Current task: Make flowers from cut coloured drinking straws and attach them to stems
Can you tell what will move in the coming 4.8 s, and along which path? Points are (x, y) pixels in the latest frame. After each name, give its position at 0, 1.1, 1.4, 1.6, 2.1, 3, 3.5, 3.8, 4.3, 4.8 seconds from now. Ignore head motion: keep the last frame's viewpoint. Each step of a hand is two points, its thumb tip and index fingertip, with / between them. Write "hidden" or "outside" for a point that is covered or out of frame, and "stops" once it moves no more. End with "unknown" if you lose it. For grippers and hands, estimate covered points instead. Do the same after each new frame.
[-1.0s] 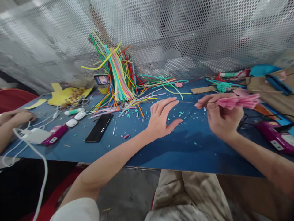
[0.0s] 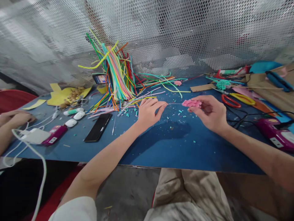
pink flower on a wire stem: (192, 104) (180, 116) (180, 118) (180, 118) (181, 114) (186, 112) (190, 111) (190, 110) (192, 109) (193, 115)
left hand: (165, 106)/(166, 105) (171, 116)/(175, 113) (172, 118)/(175, 115) (172, 117)/(174, 115) (173, 115)/(175, 112) (175, 114)/(176, 113) (172, 112)/(173, 111) (171, 111)/(171, 110) (171, 112)/(172, 111) (169, 113)/(172, 113)
right hand: (191, 110)/(193, 100) (186, 122)/(183, 115) (186, 126)/(183, 118) (185, 126)/(183, 119) (185, 119)/(182, 113) (185, 117)/(181, 108) (191, 113)/(185, 112) (192, 113)/(186, 111) (190, 114)/(186, 109) (187, 118)/(181, 115)

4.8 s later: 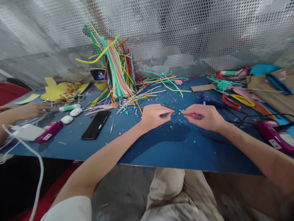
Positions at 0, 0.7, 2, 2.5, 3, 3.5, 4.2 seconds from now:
pink flower on a wire stem: (194, 115) (198, 116) (199, 114) (198, 116) (199, 113) (206, 109) (195, 122)
left hand: (170, 113)/(173, 112) (170, 113)/(172, 114) (170, 113)/(171, 113) (170, 114)/(172, 115) (167, 112)/(169, 113) (162, 106)/(163, 106) (171, 115)/(175, 114)
right hand: (188, 117)/(182, 114) (190, 118)/(186, 118) (190, 117)/(186, 115) (188, 118)/(184, 119) (189, 116)/(188, 117) (195, 110)/(194, 112) (184, 117)/(183, 122)

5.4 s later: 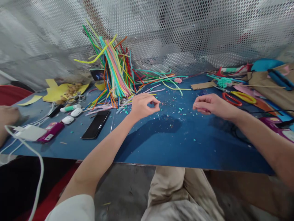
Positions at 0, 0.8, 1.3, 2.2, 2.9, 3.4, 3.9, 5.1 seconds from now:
pink flower on a wire stem: (205, 110) (211, 95) (194, 114) (188, 120) stops
left hand: (156, 103)/(157, 104) (153, 97)/(152, 97) (143, 84)/(145, 87) (148, 95)/(149, 95) (153, 94)/(153, 95) (174, 95)/(174, 97) (173, 94)/(174, 98) (176, 102)/(177, 104)
right hand: (194, 106)/(195, 110) (202, 96)/(200, 99) (186, 115)/(185, 117) (184, 125)/(179, 123) (185, 124)/(179, 121) (191, 110)/(186, 103) (202, 98)/(196, 97) (200, 99)/(197, 99)

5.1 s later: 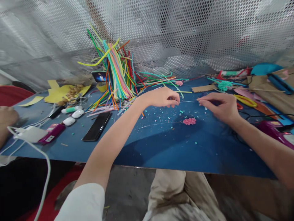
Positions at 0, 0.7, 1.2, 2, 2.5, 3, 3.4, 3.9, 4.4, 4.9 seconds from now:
light blue pipe cleaner: hidden hidden hidden hidden hidden hidden (148, 65) (156, 46) (164, 68) (184, 92)
thin bare wire: (189, 101) hidden hidden hidden hidden hidden hidden hidden hidden (188, 108)
left hand: (178, 104)/(178, 107) (132, 81)/(129, 89) (131, 82)/(121, 83) (137, 83)/(133, 82) (157, 85)/(153, 77) (157, 84)/(160, 79) (159, 74)/(161, 67) (156, 53)/(151, 49) (151, 81)/(154, 76) (163, 99)/(166, 99)
right hand: (201, 102)/(199, 102) (227, 86)/(225, 86) (204, 96)/(201, 95) (203, 96)/(199, 95) (201, 97)/(201, 89) (200, 98)/(199, 90) (199, 98)/(198, 90) (201, 97)/(199, 90) (206, 95)/(204, 89) (192, 104)/(193, 106)

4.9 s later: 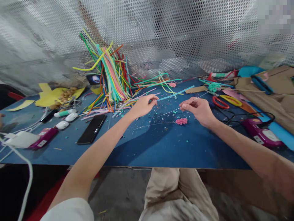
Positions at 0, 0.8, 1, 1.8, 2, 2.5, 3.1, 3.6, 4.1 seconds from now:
light blue pipe cleaner: (175, 95) (167, 113) (169, 114) (165, 114) stops
thin bare wire: (179, 109) (170, 115) hidden hidden hidden hidden hidden hidden hidden
left hand: (156, 101)/(159, 101) (157, 104)/(161, 105) (165, 114)/(169, 113) (156, 124)/(156, 125) (159, 121)/(159, 121) (161, 125)/(163, 126) (160, 127)/(159, 127) (170, 122)/(170, 119) (170, 118)/(171, 119)
right hand: (183, 106)/(184, 107) (178, 114)/(179, 113) (174, 117)/(175, 115) (185, 124)/(186, 124) (184, 123)/(184, 123) (179, 121)/(178, 121) (179, 117)/(181, 116) (181, 118)/(181, 118) (184, 120)/(181, 114)

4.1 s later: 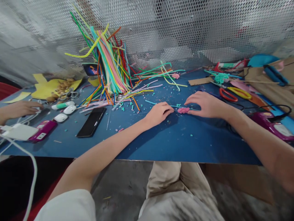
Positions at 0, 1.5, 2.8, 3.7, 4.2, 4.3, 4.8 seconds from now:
pink flower on a wire stem: (183, 110) (180, 108) (180, 103) (179, 101) (181, 104) (181, 105) (218, 80)
left hand: (173, 111)/(174, 112) (173, 109)/(174, 109) (171, 107)/(172, 106) (170, 105)/(170, 104) (170, 107)/(171, 107) (171, 107)/(171, 107) (165, 104)/(165, 104)
right hand: (188, 113)/(185, 107) (183, 110)/(183, 106) (185, 109)/(180, 101) (184, 104)/(186, 95) (181, 109)/(179, 96) (181, 109)/(178, 103) (217, 81)/(215, 80)

